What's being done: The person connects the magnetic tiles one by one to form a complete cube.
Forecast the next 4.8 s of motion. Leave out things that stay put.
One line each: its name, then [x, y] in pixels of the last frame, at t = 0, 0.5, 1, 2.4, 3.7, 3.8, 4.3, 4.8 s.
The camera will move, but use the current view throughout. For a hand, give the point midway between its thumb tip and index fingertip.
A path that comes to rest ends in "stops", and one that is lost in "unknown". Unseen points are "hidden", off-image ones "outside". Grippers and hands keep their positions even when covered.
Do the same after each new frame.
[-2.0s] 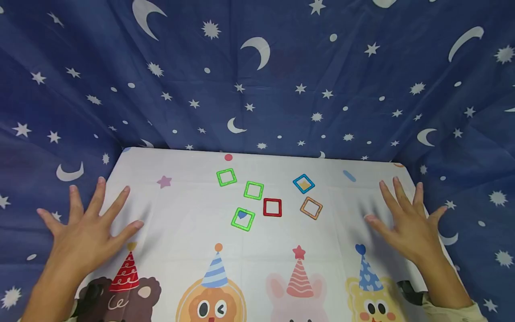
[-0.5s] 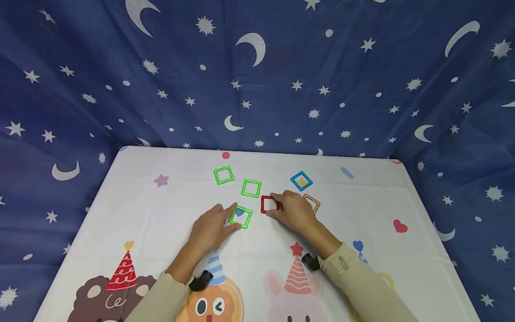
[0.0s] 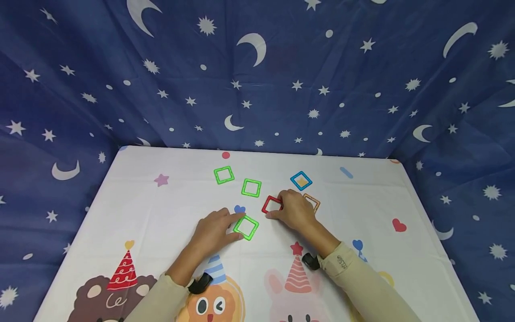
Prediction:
red square magnetic tile: [272, 207] [271, 213] [269, 212] [260, 214] [254, 217] stops
left hand: [242, 226] [241, 225] [243, 224] [243, 224] [243, 224] [242, 225] [242, 213] [245, 223]
right hand: [272, 209] [274, 215] [269, 212] [260, 214] [259, 221] [259, 219] [256, 216] [255, 215]

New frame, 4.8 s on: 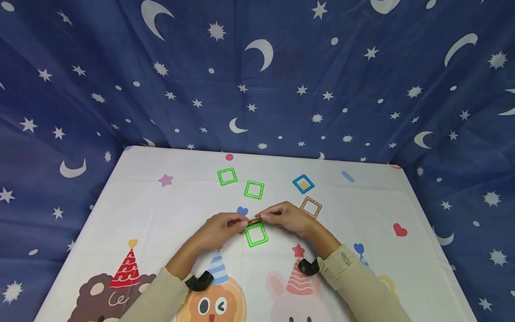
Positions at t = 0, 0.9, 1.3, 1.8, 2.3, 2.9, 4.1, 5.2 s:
orange square magnetic tile: [311, 207] [311, 208] [310, 208] [311, 210] [312, 210] [314, 196] [264, 210] [261, 213]
right hand: [258, 217] [310, 197] [314, 200] [314, 204] [315, 204] [318, 200] [269, 212] [266, 216]

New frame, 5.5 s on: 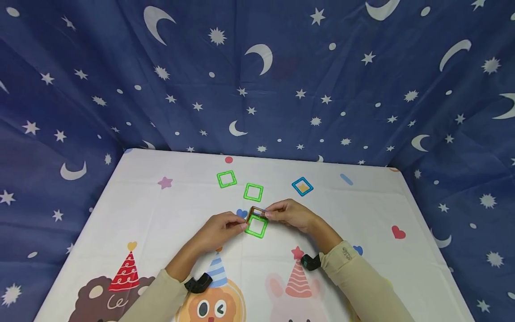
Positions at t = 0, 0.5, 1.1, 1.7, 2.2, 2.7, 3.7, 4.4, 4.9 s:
red square magnetic tile: [249, 216] [248, 219] [247, 222] [248, 233] stops
blue square magnetic tile: [302, 186] [302, 186] [302, 186] [302, 186] [302, 186] [301, 183] [300, 192] [298, 192] [284, 207]
left hand: [247, 226] [248, 228] [247, 213] [246, 220] stops
right hand: [263, 215] [261, 211] [261, 213] [258, 216] [258, 216] [293, 187] [304, 188] [303, 194] [288, 206]

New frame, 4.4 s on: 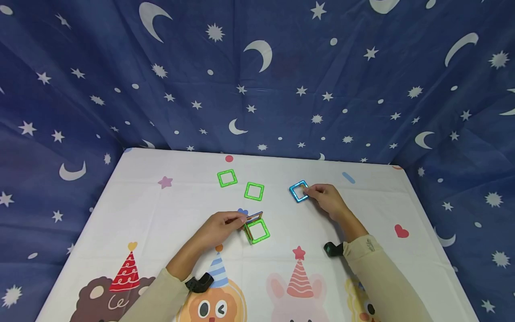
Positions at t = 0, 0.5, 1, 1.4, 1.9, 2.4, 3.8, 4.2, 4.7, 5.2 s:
blue square magnetic tile: [299, 191] [285, 206] [276, 217] [271, 221] [268, 221] [265, 220] [262, 214] [259, 212] stops
right hand: [304, 193] [289, 205] [280, 220] [276, 227] [270, 229] [269, 230] [267, 217] [265, 213] stops

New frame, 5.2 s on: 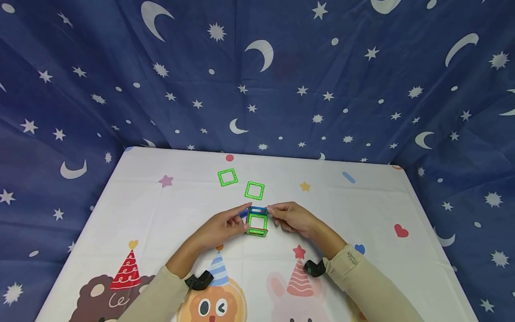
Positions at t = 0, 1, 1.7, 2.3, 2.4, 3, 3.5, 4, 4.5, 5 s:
green square magnetic tile: [228, 177] [228, 177] [227, 178] [230, 173] [231, 173] [274, 197] [275, 221] [270, 222] stops
right hand: [265, 212] [249, 179] [230, 175] [238, 173] [239, 172] [278, 194] [277, 219] [270, 223] [266, 224] [267, 226]

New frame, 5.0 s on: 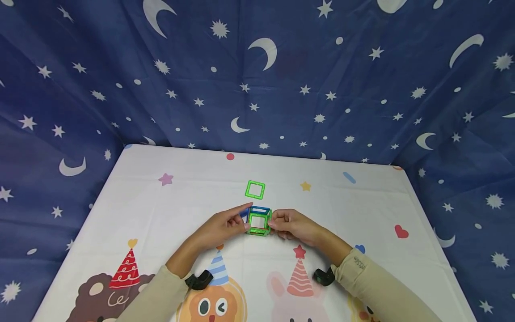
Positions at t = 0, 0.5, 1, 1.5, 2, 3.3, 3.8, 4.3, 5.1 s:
green square magnetic tile: [255, 190] [255, 190] [255, 190] [255, 190] [255, 190] [255, 190] [256, 191] [257, 188] [261, 208]
right hand: [268, 226] [269, 226] [266, 224] [269, 225] [269, 224] [259, 185] [260, 188] [264, 187] [266, 202]

